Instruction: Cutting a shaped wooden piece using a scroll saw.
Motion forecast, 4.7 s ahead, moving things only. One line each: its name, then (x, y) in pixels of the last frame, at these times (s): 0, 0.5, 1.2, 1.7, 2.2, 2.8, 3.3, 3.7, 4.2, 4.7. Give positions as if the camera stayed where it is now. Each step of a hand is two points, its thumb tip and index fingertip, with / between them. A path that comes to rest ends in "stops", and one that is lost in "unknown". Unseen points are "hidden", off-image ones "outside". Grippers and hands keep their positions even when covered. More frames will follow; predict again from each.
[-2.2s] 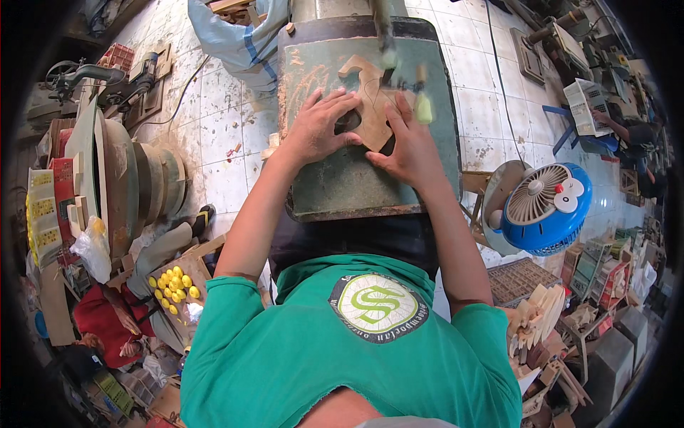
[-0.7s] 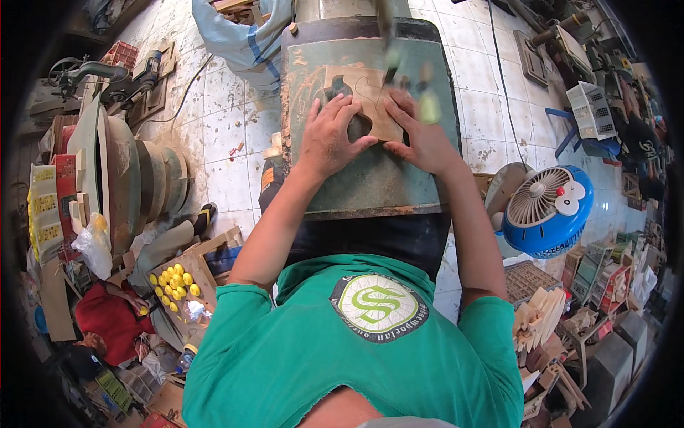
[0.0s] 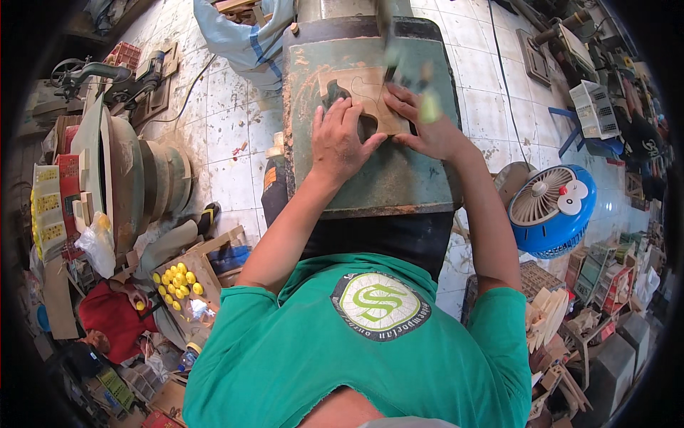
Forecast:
flat wooden board with curved cutouts: (366, 94) (364, 91) (365, 89) (370, 87) (373, 86) (378, 88) (383, 88) (387, 90) stops
left hand: (380, 136)/(359, 105) (380, 134)/(360, 103) (377, 132)/(358, 100) (373, 129)/(360, 97) (370, 126)/(360, 91) (367, 124)/(363, 87) (365, 121)/(367, 87) (364, 117)/(372, 85) (361, 113)/(374, 82) (361, 110)/(378, 81)
right hand: (397, 139)/(385, 95) (398, 136)/(386, 93) (395, 135)/(387, 93) (392, 134)/(388, 93) (388, 135)/(391, 95) (390, 140)/(390, 98) (389, 140)/(390, 104) (383, 142)/(390, 112) (379, 139)/(389, 110) (378, 135)/(389, 108)

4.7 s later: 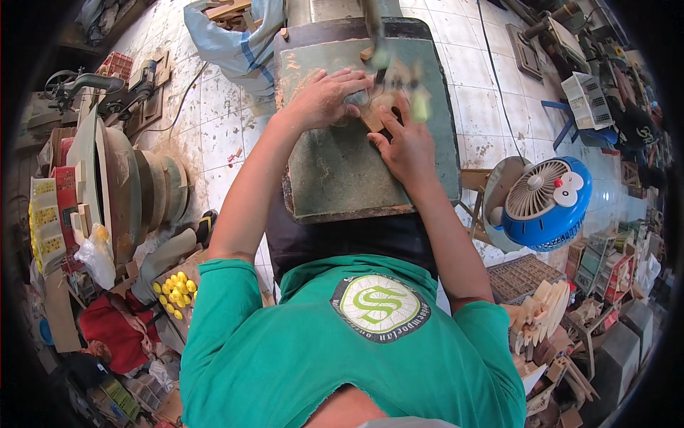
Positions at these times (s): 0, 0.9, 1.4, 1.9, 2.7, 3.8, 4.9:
flat wooden board with curved cutouts: (384, 91) (387, 86) (384, 86) (384, 84) (373, 78) (352, 79) (349, 78)
left hand: (355, 112)/(370, 82) (358, 109)/(374, 80) (358, 109)/(370, 79) (358, 108)/(370, 79) (359, 109)/(356, 78) (360, 114)/(341, 87) unknown
right hand: (372, 137)/(382, 109) (373, 132)/(383, 107) (374, 133)/(384, 108) (372, 129)/(383, 106) (379, 123)/(380, 99) (384, 114)/(372, 93) (384, 114)/(371, 94)

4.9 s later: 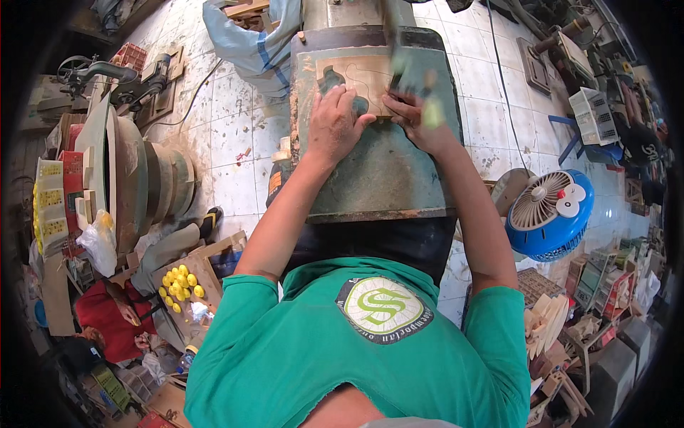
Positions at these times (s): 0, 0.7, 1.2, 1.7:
right hand: (394, 120)/(382, 100) (395, 124)/(379, 99) (395, 115)/(379, 96) (396, 106)/(390, 87)

